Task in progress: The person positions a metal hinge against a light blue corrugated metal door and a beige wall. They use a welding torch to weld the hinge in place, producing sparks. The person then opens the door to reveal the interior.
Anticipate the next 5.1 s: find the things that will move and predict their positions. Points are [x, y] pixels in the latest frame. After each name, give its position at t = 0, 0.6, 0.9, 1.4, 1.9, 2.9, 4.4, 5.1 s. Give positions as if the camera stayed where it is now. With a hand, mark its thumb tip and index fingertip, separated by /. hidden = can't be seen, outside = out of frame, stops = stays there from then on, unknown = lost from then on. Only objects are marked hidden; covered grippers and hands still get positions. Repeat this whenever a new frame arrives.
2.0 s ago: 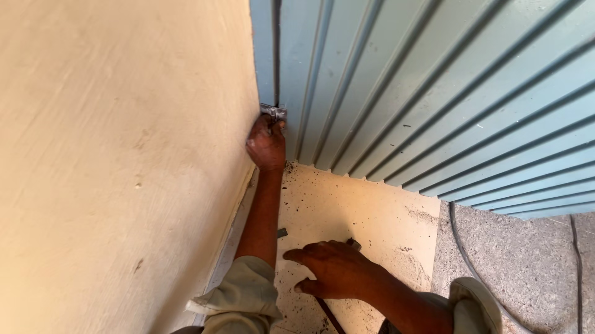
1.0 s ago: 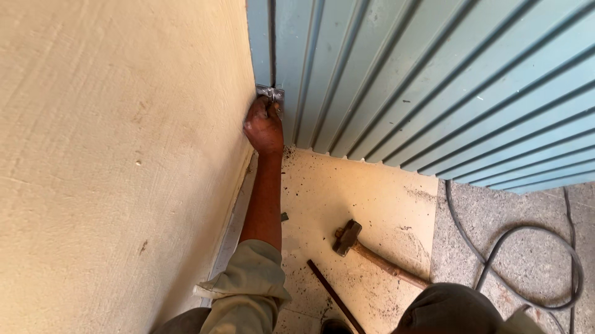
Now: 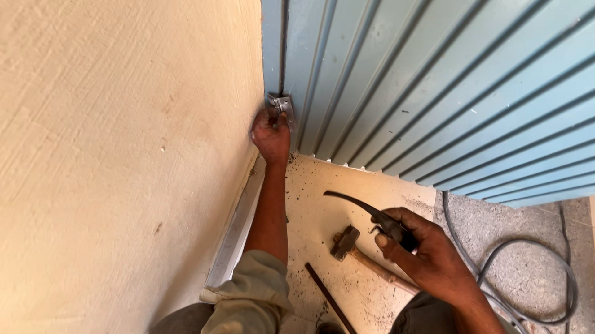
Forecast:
silver metal hinge: [282, 107] [349, 203] [277, 290] hidden hidden [319, 181] [286, 108] [284, 108]
black sunglasses: [390, 227] [405, 246] [435, 280] hidden hidden hidden hidden hidden
left hand: [281, 116]/[279, 112] [364, 233]/[370, 208] [345, 310]/[332, 272] outside outside [323, 181]/[309, 167] [278, 109]/[277, 104] [272, 111]/[268, 103]
right hand: [379, 241]/[376, 229] [455, 213]/[430, 190] [558, 314]/[561, 291] outside unknown

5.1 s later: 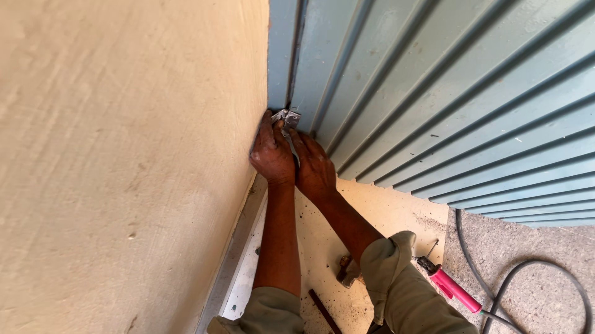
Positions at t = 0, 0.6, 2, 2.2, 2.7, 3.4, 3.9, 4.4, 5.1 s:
silver metal hinge: [286, 119] [290, 119] [287, 117] [288, 118] [286, 118] [282, 118] [271, 115] stops
red-handled welding torch: [451, 285] [451, 285] [451, 285] [451, 285] [451, 285] [451, 285] [451, 285] [435, 278] [440, 330]
left hand: [274, 123]/[269, 114] [290, 132]/[285, 123] [285, 133]/[275, 122] [283, 133]/[276, 122] [283, 132]/[273, 121] [283, 130]/[275, 122] [271, 121]/[265, 118] [275, 121]/[272, 120] [270, 119]/[270, 115]
right hand: [291, 159]/[293, 128] [298, 161]/[297, 130] [318, 155]/[296, 124] [318, 156]/[296, 124] [317, 157]/[295, 125] [366, 175]/[365, 143] [465, 330]/[481, 315] [427, 278]/[432, 264] outside/[462, 328]

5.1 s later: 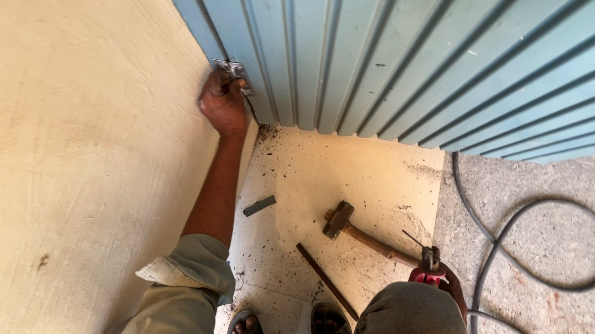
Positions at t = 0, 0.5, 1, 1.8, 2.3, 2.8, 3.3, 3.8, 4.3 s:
silver metal hinge: [232, 72] [234, 70] [246, 65] [252, 70] stops
red-handled welding torch: [429, 274] [451, 270] [373, 180] [262, 115] [256, 112] [258, 113] [264, 113] stops
left hand: [235, 79]/[232, 74] [239, 76]/[234, 70] [246, 77]/[240, 71] [255, 82]/[239, 73] [254, 81]/[240, 74] [251, 82]/[237, 72] stops
right hand: [455, 287]/[461, 272] [448, 273]/[470, 248] [362, 186]/[399, 125] [276, 120]/[276, 90] [272, 117]/[270, 91] [274, 117]/[274, 89] stops

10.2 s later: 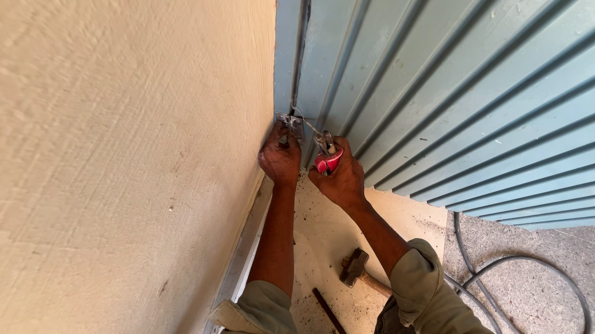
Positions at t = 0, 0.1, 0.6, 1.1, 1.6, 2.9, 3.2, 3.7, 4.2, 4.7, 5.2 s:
silver metal hinge: [291, 122] [291, 123] [288, 143] [295, 159] [283, 125] [305, 142] [305, 148] [303, 144] [301, 129] [310, 132] [322, 132]
red-handled welding torch: [326, 159] [326, 160] [347, 169] [371, 171] [396, 176] [321, 272] stops
left hand: [289, 133]/[282, 123] [291, 133]/[283, 123] [291, 148]/[286, 141] [299, 162]/[286, 155] [282, 140]/[277, 132] [306, 144]/[303, 147] [300, 131]/[306, 135] [306, 141]/[309, 142] [308, 128]/[313, 130] [314, 132]/[318, 132] [326, 132]/[330, 132]
right hand: [312, 172]/[330, 141] [312, 171]/[330, 140] [333, 172]/[347, 142] [343, 174]/[360, 141] [352, 178]/[368, 143] [314, 155]/[306, 154] [306, 136]/[298, 146] [316, 142]/[316, 136] [315, 133]/[319, 130] [324, 134]/[330, 136] [333, 130]/[340, 133]

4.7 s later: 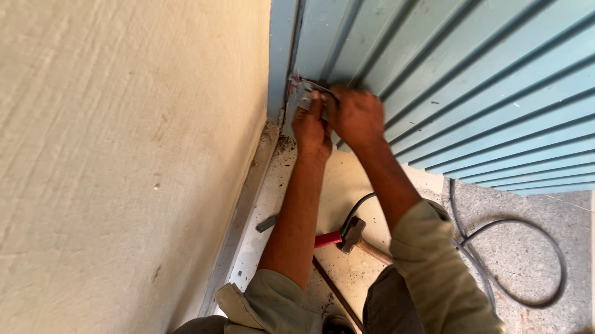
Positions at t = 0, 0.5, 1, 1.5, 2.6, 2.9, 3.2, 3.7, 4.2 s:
silver metal hinge: [308, 94] [321, 94] [323, 84] [320, 82] [297, 98] [288, 115] [284, 134] [290, 96] [289, 91]
left hand: [311, 95]/[316, 94] [324, 95]/[329, 95] [324, 92]/[338, 83] [321, 84]/[338, 77] [298, 72]/[312, 67] [287, 108]/[288, 108] [275, 118]/[280, 120] [290, 102]/[281, 98] [296, 100]/[278, 89]
right hand: [324, 96]/[330, 99] [333, 91]/[341, 95] [329, 83]/[332, 83] [334, 75]/[333, 74] [297, 99]/[299, 84] [317, 115]/[319, 101] [319, 106]/[299, 85] [304, 110]/[303, 104] [298, 105]/[300, 104]

